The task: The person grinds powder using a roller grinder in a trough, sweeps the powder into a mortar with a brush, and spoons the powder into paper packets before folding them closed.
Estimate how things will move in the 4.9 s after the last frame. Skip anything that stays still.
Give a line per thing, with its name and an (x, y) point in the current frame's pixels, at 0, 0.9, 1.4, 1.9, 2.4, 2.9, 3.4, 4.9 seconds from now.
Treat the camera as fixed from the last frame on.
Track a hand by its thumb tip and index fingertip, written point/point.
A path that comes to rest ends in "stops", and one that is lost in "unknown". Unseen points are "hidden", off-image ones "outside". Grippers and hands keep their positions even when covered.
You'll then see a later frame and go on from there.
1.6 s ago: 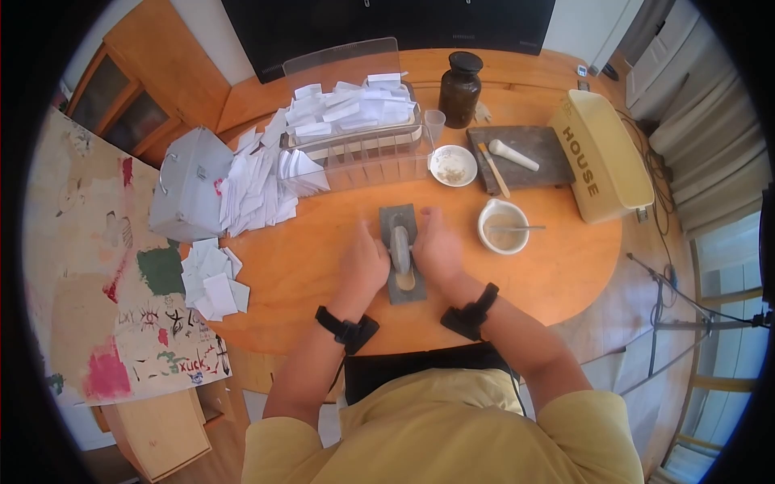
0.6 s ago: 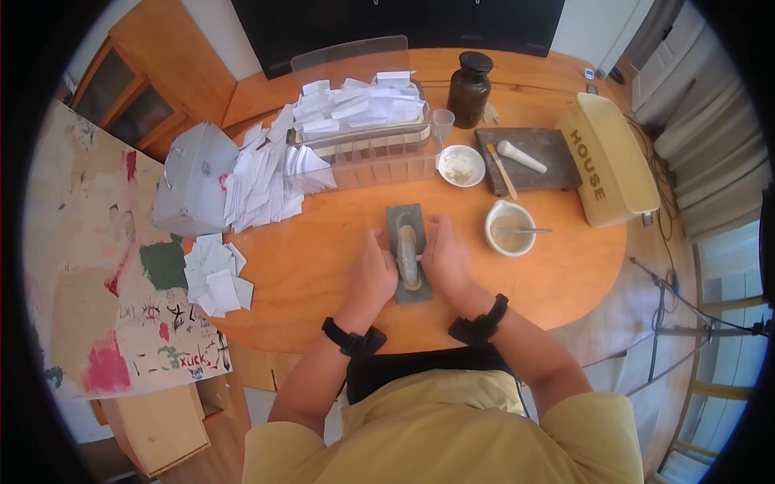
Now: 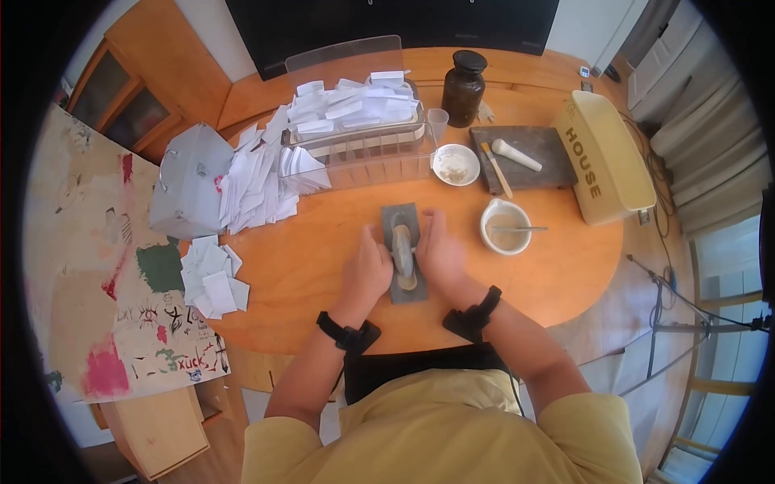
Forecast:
grey grinding wheel with wooden axle: (403, 252) (401, 242) (402, 244) (403, 255) (403, 256) (402, 251) (401, 240) (406, 272)
left hand: (380, 245)/(371, 228) (379, 234)/(373, 217) (378, 233)/(373, 217) (380, 244)/(375, 227) (381, 250)/(377, 235) (381, 246)/(374, 228) (379, 231)/(372, 213) (380, 262)/(374, 242)
right hand: (425, 223)/(427, 216) (424, 215)/(426, 210) (424, 219)/(424, 213) (423, 229)/(425, 223) (424, 231)/(428, 220) (423, 226)/(425, 217) (421, 214)/(425, 206) (427, 243)/(429, 237)

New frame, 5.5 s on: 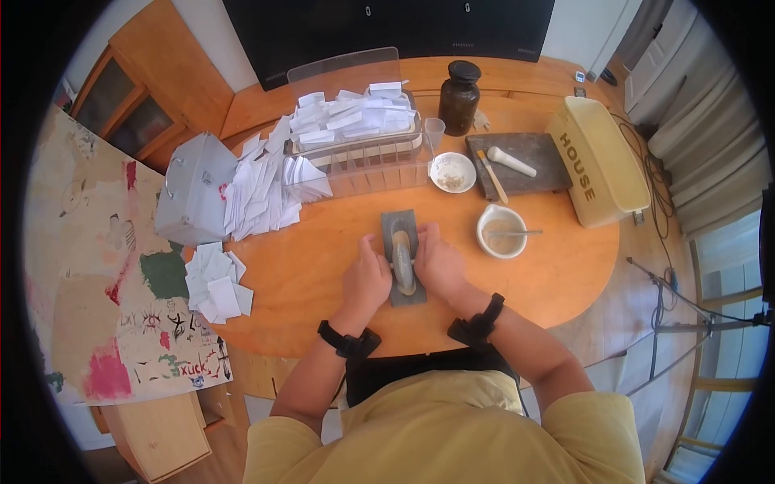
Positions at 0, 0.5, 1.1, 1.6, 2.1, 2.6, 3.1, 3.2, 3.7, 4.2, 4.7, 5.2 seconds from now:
grey grinding wheel with wooden axle: (403, 264) (402, 256) (401, 260) (404, 270) (402, 264) (401, 251) (401, 248) (402, 263) (402, 267) (403, 263) (402, 256) (399, 251)
left hand: (380, 256)/(372, 237) (377, 248)/(372, 231) (377, 248)/(371, 228) (382, 260)/(376, 243) (380, 257)/(374, 240) (377, 242)/(371, 226) (378, 238)/(371, 223) (382, 253)/(375, 238) (384, 260)/(379, 245) (383, 257)/(376, 240) (380, 247)/(373, 228) (379, 240)/(373, 222)
right hand: (420, 239)/(424, 231) (419, 234)/(425, 220) (421, 240)/(425, 226) (423, 249)/(426, 237) (420, 244)/(425, 232) (419, 230)/(423, 218) (421, 228)/(423, 218) (422, 240)/(424, 228) (423, 244)/(425, 233) (422, 243)/(424, 229) (422, 234)/(423, 220) (419, 229)/(423, 213)

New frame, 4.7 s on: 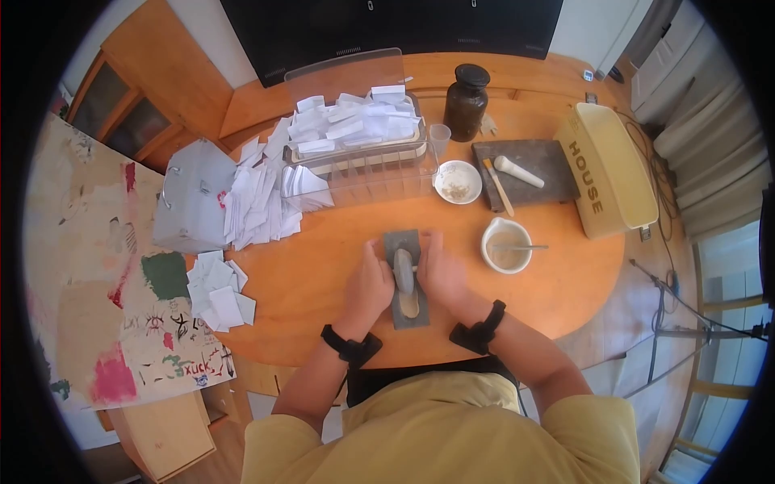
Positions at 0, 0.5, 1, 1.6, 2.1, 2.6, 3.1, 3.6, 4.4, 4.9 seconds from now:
left hand: (382, 262)/(375, 242) (381, 255)/(375, 236) (379, 249)/(373, 233) (380, 258)/(373, 239) (377, 249)/(369, 231) (379, 249)/(371, 231) (380, 249)/(373, 232) (381, 261)/(374, 241) (382, 266)/(373, 247) (378, 275)/(373, 292)
right hand: (425, 249)/(426, 235) (422, 244)/(426, 228) (421, 238)/(424, 224) (422, 244)/(427, 228) (421, 241)/(425, 225) (421, 239)/(426, 223) (421, 240)/(425, 225) (422, 251)/(426, 238) (422, 253)/(426, 244) (431, 274)/(440, 285)

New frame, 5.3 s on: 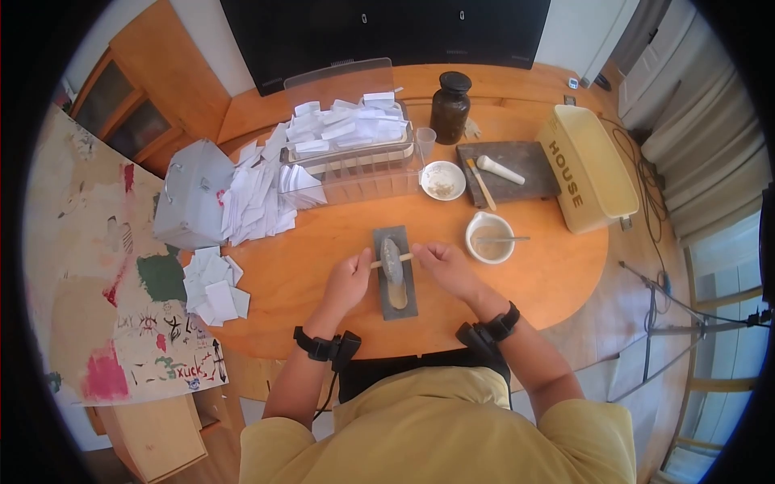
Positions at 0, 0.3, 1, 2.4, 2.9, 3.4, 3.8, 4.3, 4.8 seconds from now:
grey grinding wheel with wooden axle: (391, 261) (389, 249) stops
small wooden-handled brush: (481, 184) (481, 184) (481, 184) (465, 255) (428, 304) (427, 291) (425, 288) stops
left hand: (368, 252)/(364, 275) (365, 238)/(364, 262) (370, 235)/(371, 258) (374, 234)/(375, 255) (373, 230)/(374, 257) (373, 230)/(376, 253) (374, 233)/(381, 246) (374, 233)/(378, 251) (375, 230)/(384, 252)
right hand: (414, 247)/(423, 269) (414, 236)/(421, 257) (411, 231)/(416, 252) (485, 260)/(482, 255) (461, 301)/(446, 296) (455, 290)/(438, 285) (455, 289)/(437, 283) stops

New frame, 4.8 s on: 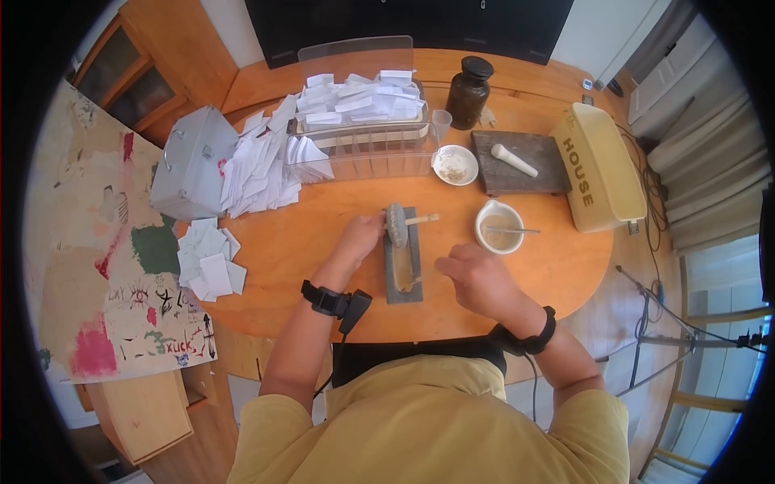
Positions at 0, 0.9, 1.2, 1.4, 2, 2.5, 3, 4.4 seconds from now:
small wooden-handled brush: (432, 271) (436, 268) (434, 265) (432, 266) (421, 267) (420, 264) (419, 259) (437, 236)
right hand: (461, 273)/(446, 269) (460, 274)/(447, 266) (457, 270)/(446, 264) (455, 269)/(442, 265) (425, 270)/(425, 264) (424, 262)/(423, 260) (422, 255)/(420, 255) (444, 223)/(442, 229)

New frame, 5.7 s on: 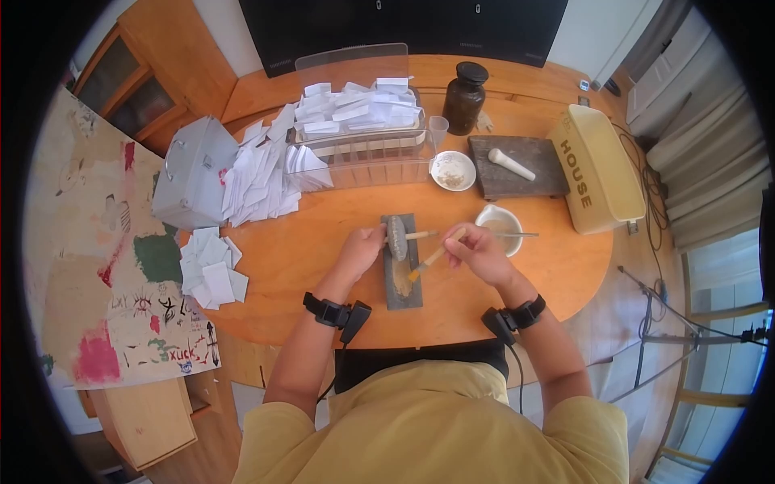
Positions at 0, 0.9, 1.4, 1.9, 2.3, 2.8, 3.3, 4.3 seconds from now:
small wooden-handled brush: (436, 255) (441, 246) (439, 257) (437, 266) (436, 277) (437, 282) (429, 305) (426, 276)
right hand: (447, 239)/(443, 241) (457, 236)/(453, 236) (448, 263)/(446, 258) (447, 270)/(444, 265) (445, 281)/(443, 276) (446, 288)/(445, 280) (436, 318)/(433, 307) (436, 286)/(432, 277)

